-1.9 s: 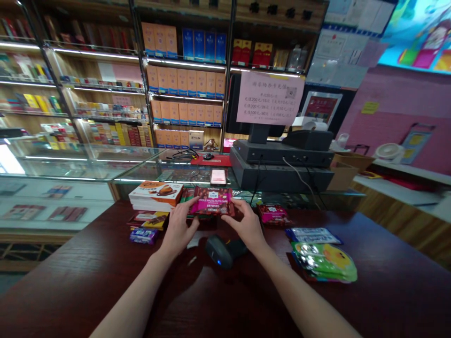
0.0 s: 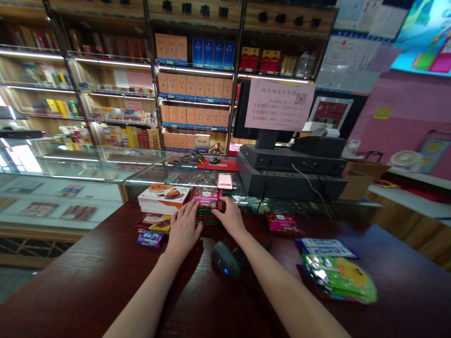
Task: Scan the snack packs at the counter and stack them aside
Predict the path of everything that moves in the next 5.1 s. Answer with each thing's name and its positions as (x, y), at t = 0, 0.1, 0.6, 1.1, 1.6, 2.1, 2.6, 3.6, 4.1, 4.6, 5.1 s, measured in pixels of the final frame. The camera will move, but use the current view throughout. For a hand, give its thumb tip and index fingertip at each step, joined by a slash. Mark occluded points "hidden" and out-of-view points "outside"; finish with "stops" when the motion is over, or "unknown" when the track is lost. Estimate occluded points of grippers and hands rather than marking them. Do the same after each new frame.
pink hazelnut chocolate pack: (281, 221) (281, 221) (281, 221) (281, 221) (281, 221) (281, 221) (284, 221) (285, 220) (288, 220) (287, 214) (263, 206)
left hand: (198, 221)/(201, 202) (198, 221)/(200, 202) (199, 221)/(200, 202) (202, 221)/(211, 210) (212, 225)/(223, 222) (237, 220)/(246, 219) (260, 225)/(267, 216) (280, 232)/(275, 221) (284, 231)/(282, 224) (280, 224)/(279, 211) (251, 219)/(251, 199)
right hand: (214, 210)/(217, 200) (214, 211)/(218, 200) (217, 213)/(219, 196) (234, 216)/(232, 202) (255, 220)/(252, 209) (278, 224)/(274, 214) (292, 226)/(289, 218) (292, 228)/(289, 223) (296, 227)/(292, 227) (294, 223)/(288, 217) (272, 224)/(268, 204)

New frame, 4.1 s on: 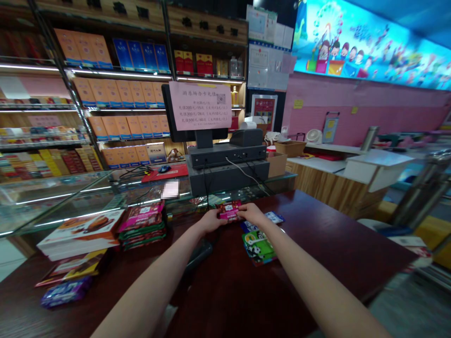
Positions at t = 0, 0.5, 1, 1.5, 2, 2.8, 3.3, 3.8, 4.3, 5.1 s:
pink hazelnut chocolate pack: (230, 210) (222, 206) (196, 207) (173, 213) (165, 216) (167, 219) (165, 220) (163, 225) (166, 231) (172, 228)
left hand: (227, 222)/(227, 215) (215, 218)/(217, 206) (185, 223)/(186, 203) (154, 231)/(158, 212) (150, 240)/(149, 219) (152, 243)/(152, 219) (149, 241)/(151, 219) (149, 243)/(153, 221) (154, 240)/(157, 232) (150, 236)/(159, 215)
right hand: (237, 215)/(235, 216) (230, 212)/(227, 208) (211, 220)/(206, 202) (195, 227)/(188, 208) (190, 230)/(182, 211) (194, 228)/(184, 214) (191, 230)/(182, 215) (186, 233)/(182, 219) (188, 228)/(186, 227) (191, 219)/(195, 226)

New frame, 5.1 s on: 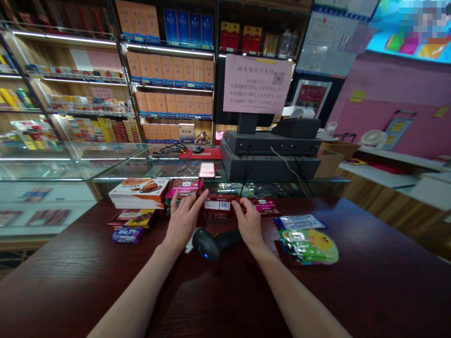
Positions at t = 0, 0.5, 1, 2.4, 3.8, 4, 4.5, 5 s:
pink hazelnut chocolate pack: (219, 206) (217, 205) (209, 205) (195, 202) stops
black handheld barcode scanner: (213, 244) (213, 244) (213, 244) (213, 244) (227, 222) (225, 225) (217, 244) (217, 245)
left hand: (197, 207)/(207, 191) (206, 216)/(203, 187) (199, 214)/(199, 189) (187, 212)/(183, 189) stops
right hand: (234, 201)/(236, 209) (234, 200)/(234, 206) (232, 202)/(229, 203) (223, 258)/(212, 229) (233, 232)/(230, 217) (231, 238)/(227, 221) (227, 257)/(219, 237) (228, 260)/(219, 237)

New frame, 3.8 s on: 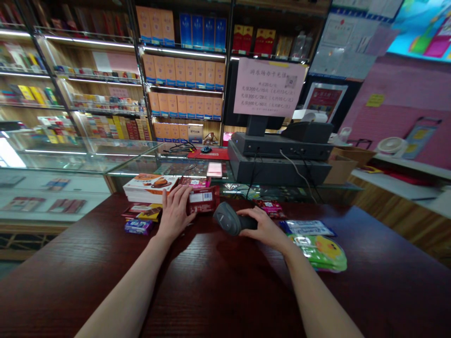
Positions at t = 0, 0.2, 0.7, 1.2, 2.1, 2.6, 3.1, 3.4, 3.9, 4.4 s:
pink hazelnut chocolate pack: (201, 200) (201, 200) (201, 200) (202, 199) (215, 204) (218, 206) (221, 204) (222, 205) (220, 204) (224, 206)
black handheld barcode scanner: (233, 221) (231, 224) (222, 242) stops
left hand: (193, 209)/(192, 187) (194, 209)/(191, 187) (193, 209)/(191, 187) (195, 209)/(192, 187) (205, 212)/(205, 189) (207, 213)/(208, 189) (208, 213)/(208, 189) (203, 206)/(208, 192) (201, 207)/(203, 204) (204, 211)/(206, 211)
right hand: (239, 232)/(236, 217) (237, 237)/(233, 221) (232, 255)/(225, 235) (233, 258)/(225, 235) (232, 210)/(229, 206) (233, 210)/(231, 215) (235, 208)/(233, 215) (238, 207)/(234, 212) (231, 217)/(234, 201) (237, 210)/(239, 199)

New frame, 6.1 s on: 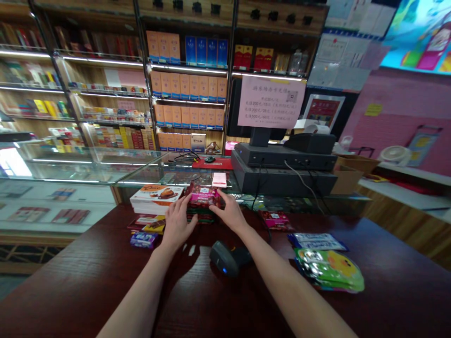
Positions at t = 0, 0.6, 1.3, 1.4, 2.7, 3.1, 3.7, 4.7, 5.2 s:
left hand: (194, 214)/(191, 195) (193, 214)/(195, 199) (194, 215)/(195, 198) (194, 215)/(195, 198) (205, 216)/(211, 209) (223, 214)/(229, 212) (255, 219)/(258, 213) (273, 222)/(265, 213) (270, 224)/(265, 213)
right hand: (211, 207)/(217, 190) (208, 206)/(213, 190) (207, 205)/(213, 189) (207, 205)/(214, 188) (239, 215)/(241, 199) (263, 218)/(264, 205) (280, 224)/(281, 215) (282, 225)/(283, 219) (281, 222)/(281, 215)

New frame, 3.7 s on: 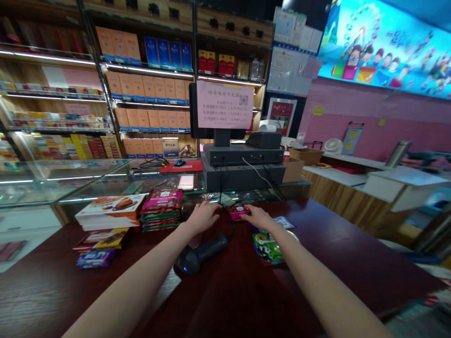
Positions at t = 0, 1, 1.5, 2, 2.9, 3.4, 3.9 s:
pink hazelnut chocolate pack: (239, 213) (241, 211) (241, 210) (243, 208) (227, 205) (206, 205) (193, 205)
left hand: (217, 215)/(221, 209) (236, 215)/(230, 208) (235, 217)/(231, 208) unknown
right hand: (242, 216)/(244, 207) (245, 217)/(247, 210) (244, 214)/(245, 207) (247, 210)/(246, 207) (234, 210)/(232, 201) (215, 212)/(213, 199) (205, 220)/(205, 200)

